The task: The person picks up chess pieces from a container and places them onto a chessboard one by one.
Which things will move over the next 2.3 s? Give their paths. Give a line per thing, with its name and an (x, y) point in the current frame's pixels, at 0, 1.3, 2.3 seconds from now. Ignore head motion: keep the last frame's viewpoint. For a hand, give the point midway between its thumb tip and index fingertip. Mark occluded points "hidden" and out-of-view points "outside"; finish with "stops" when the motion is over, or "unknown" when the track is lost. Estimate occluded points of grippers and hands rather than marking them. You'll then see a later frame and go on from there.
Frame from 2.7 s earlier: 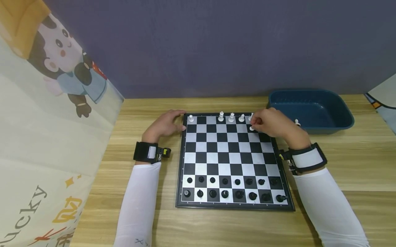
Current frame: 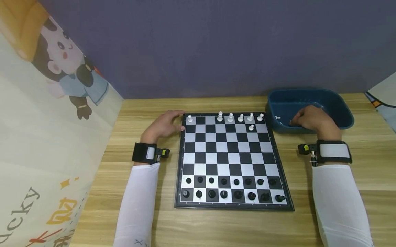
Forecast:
white chess bishop: hidden (278, 107) (262, 111)
right hand: (295, 122) (283, 101) (269, 105)

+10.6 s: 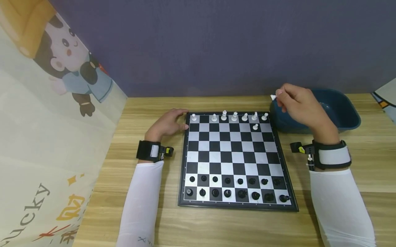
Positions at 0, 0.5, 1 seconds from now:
white chess pawn: (274, 97) (257, 106) (240, 120)
right hand: (282, 96) (262, 105) (244, 116)

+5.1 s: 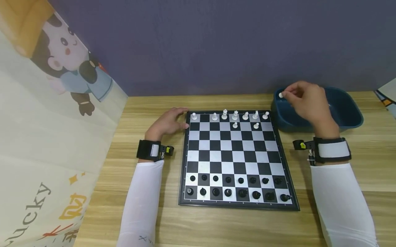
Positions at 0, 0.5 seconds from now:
white chess pawn: (282, 95) (269, 96)
right hand: (289, 92) (276, 92)

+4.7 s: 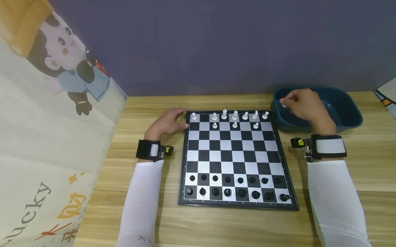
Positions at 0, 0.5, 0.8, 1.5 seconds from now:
white chess pawn: hidden (275, 101) (261, 107) (246, 124)

